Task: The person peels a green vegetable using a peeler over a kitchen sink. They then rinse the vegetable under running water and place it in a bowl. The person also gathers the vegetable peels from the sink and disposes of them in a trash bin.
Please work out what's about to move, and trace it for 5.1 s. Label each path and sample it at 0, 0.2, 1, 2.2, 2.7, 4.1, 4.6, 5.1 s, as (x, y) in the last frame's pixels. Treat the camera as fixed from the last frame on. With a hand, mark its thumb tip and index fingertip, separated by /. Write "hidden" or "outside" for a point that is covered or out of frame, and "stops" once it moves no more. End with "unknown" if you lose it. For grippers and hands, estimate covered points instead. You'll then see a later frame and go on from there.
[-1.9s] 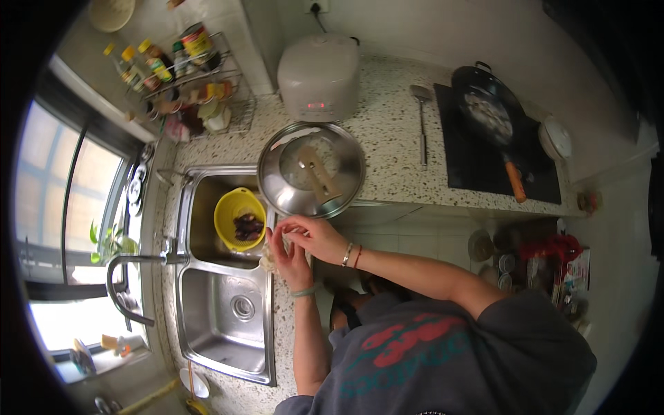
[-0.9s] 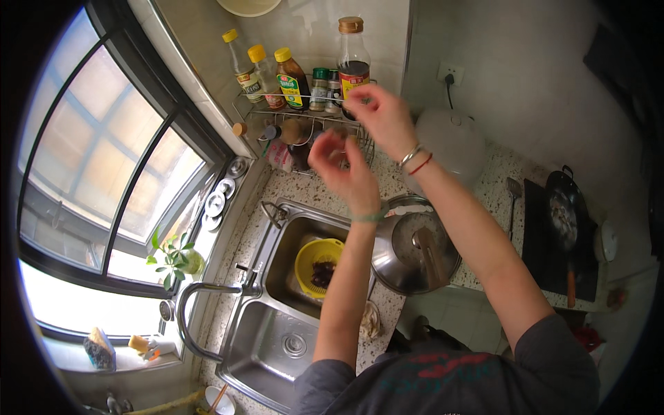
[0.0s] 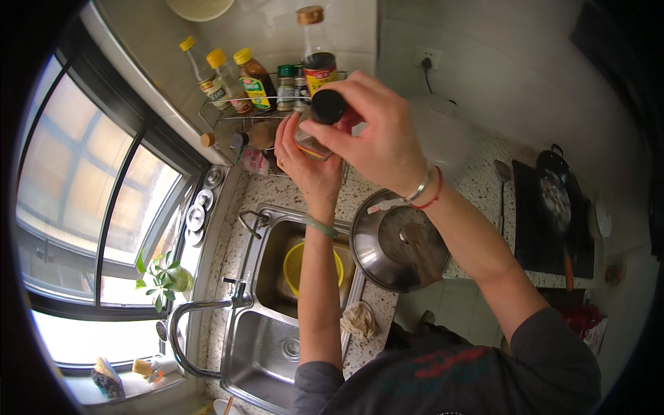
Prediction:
black-capped glass bottle with yellow label: (315, 137) (389, 152) (548, 231) (543, 196) (544, 193) (556, 195) (448, 215) (292, 163)
left hand: (339, 139)/(293, 121) (394, 166)/(360, 130) (532, 243)/(535, 217) (539, 210)/(533, 190) (541, 206)/(534, 185) (551, 208)/(542, 188) (458, 225)/(427, 198) (326, 173)/(282, 146)
right hand: (313, 129)/(325, 99) (433, 134)/(434, 107) (575, 229)/(578, 228) (570, 185)/(568, 192) (572, 183)/(570, 192) (586, 169)/(574, 168) (461, 211)/(461, 196) (279, 174)/(278, 150)

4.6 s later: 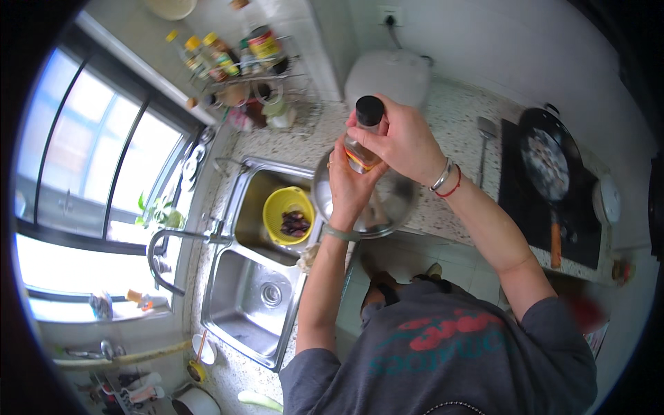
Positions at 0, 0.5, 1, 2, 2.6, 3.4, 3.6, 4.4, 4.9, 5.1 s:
beige dishcloth: (307, 258) (307, 258) (307, 258) (306, 267) (298, 338) (310, 326) stops
black-capped glass bottle with yellow label: (362, 143) (229, 107) (253, 98) hidden hidden hidden hidden hidden hidden hidden
pink Y-shaped peeler: (143, 392) (143, 392) (143, 392) (143, 392) (143, 392) (143, 392) (143, 392) (140, 387) (153, 400) (191, 383)
left hand: (388, 160)/(353, 132) (260, 114)/(233, 98) (276, 99)/(259, 92) (303, 264)/(295, 260) (294, 341)/(286, 338) (242, 364)/(235, 361) (229, 376)/(226, 373) (150, 390)/(147, 388) (192, 407)/(189, 405) (252, 391)/(248, 400)
right hand: (355, 130)/(360, 118) (210, 113)/(210, 98) (238, 98)/(237, 88) (298, 263)/(292, 254) (324, 352)/(308, 351) (269, 359)/(267, 358) (221, 375)/(224, 372) (148, 392)/(138, 381) (156, 402)/(156, 396) (191, 387)/(198, 383)

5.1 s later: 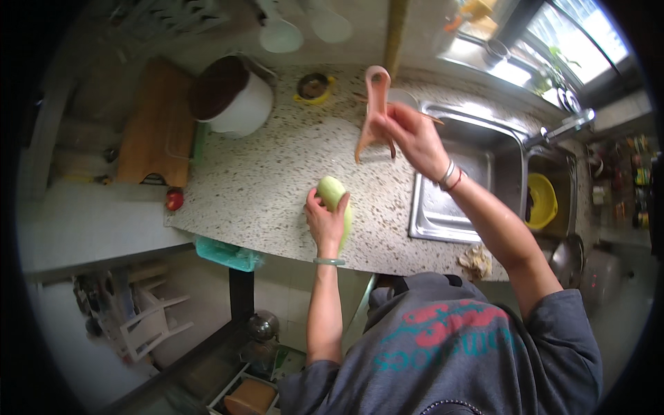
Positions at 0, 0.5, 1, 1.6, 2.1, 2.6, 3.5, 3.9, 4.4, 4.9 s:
long pale green gourd: (337, 205) (405, 202) (478, 196) (471, 190) (467, 196) (462, 199) (466, 197) (468, 200) (465, 203) (459, 202)
pink Y-shaped peeler: (376, 114) (472, 247) (508, 178) (484, 174) (482, 169) (477, 168) (493, 171) (485, 176) (480, 170) (495, 171)
left hand: (348, 198)/(313, 189) (405, 202)/(393, 186) (468, 175)/(481, 187) (463, 163)/(475, 178) (459, 169)/(471, 186) (455, 173)/(465, 190) (457, 172)/(468, 188) (464, 174)/(471, 189) (463, 180)/(467, 192) (449, 179)/(466, 194)
right hand: (378, 119)/(381, 127) (475, 249)/(476, 250) (512, 173)/(504, 179) (485, 162)/(482, 171) (484, 158)/(480, 167) (479, 157)/(471, 168) (496, 161)/(486, 171) (487, 164)/(482, 175) (484, 158)/(475, 170) (501, 160)/(492, 171)

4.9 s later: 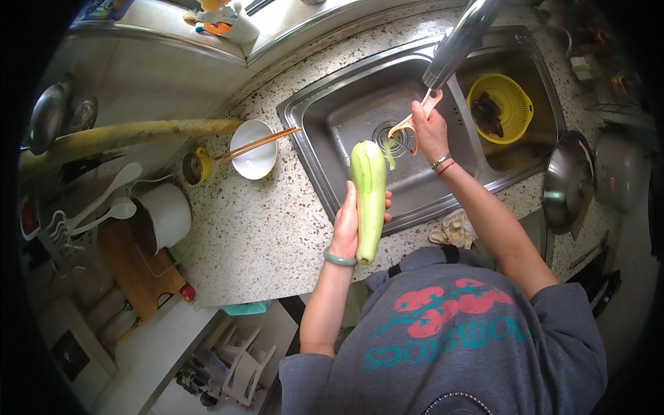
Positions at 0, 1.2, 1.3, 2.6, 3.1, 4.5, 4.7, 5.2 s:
long pale green gourd: (370, 201) (379, 217) (379, 215) (383, 206) (380, 214) (387, 212) (383, 216) (384, 204)
pink Y-shaped peeler: (415, 119) (408, 128) (411, 126) (397, 155) (399, 144) (399, 139) (393, 130) (414, 125)
left hand: (347, 183)/(380, 182) (363, 195)/(377, 183) (362, 196)/(379, 185) (366, 183)/(386, 178) (367, 192)/(383, 186) (370, 188)/(386, 178) (371, 194)/(377, 178) (359, 185)/(395, 183)
right hand: (413, 104)/(413, 120) (403, 117)/(404, 130) (407, 116)/(409, 130) (387, 145)/(393, 155) (392, 129)/(396, 145) (390, 128)/(394, 144) (386, 119)/(389, 138) (411, 110)/(408, 127)

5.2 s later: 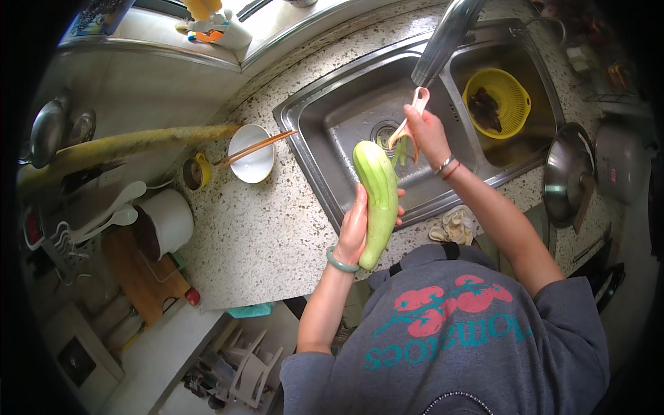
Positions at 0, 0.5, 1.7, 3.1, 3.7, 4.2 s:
pink Y-shaped peeler: (410, 122) (396, 159) (412, 132) (402, 149) (395, 140) (405, 113)
left hand: (355, 185)/(392, 182) (364, 176)/(397, 177) (402, 211)/(379, 177) (348, 175)/(390, 174) (365, 186)/(402, 197) (407, 229)/(391, 185)
right hand: (406, 108)/(404, 125) (388, 146)/(396, 158) (408, 108)/(403, 130) (388, 145)/(395, 149) (382, 131)/(392, 143) (393, 101)/(397, 117)

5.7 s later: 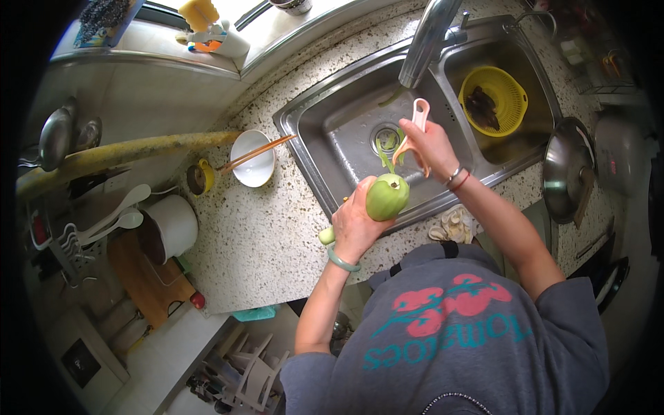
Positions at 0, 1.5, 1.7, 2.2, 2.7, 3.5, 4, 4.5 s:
pink Y-shaped peeler: (415, 136) (405, 134) (402, 150) (412, 148) (387, 170) (389, 132) (404, 160) (398, 152)
left hand: (395, 214)/(373, 179) (354, 186)/(381, 194) (344, 176)/(385, 178) (339, 177)/(378, 179) (346, 171)/(385, 166) (362, 192)/(391, 191) (346, 172)/(384, 180) (349, 166)/(387, 168)
right hand: (402, 124)/(405, 141) (396, 120)/(395, 137) (394, 133)/(394, 150) (402, 135)/(403, 146) (375, 157)/(384, 166) (378, 123)/(379, 137) (392, 162)/(397, 163) (390, 134)/(391, 152)

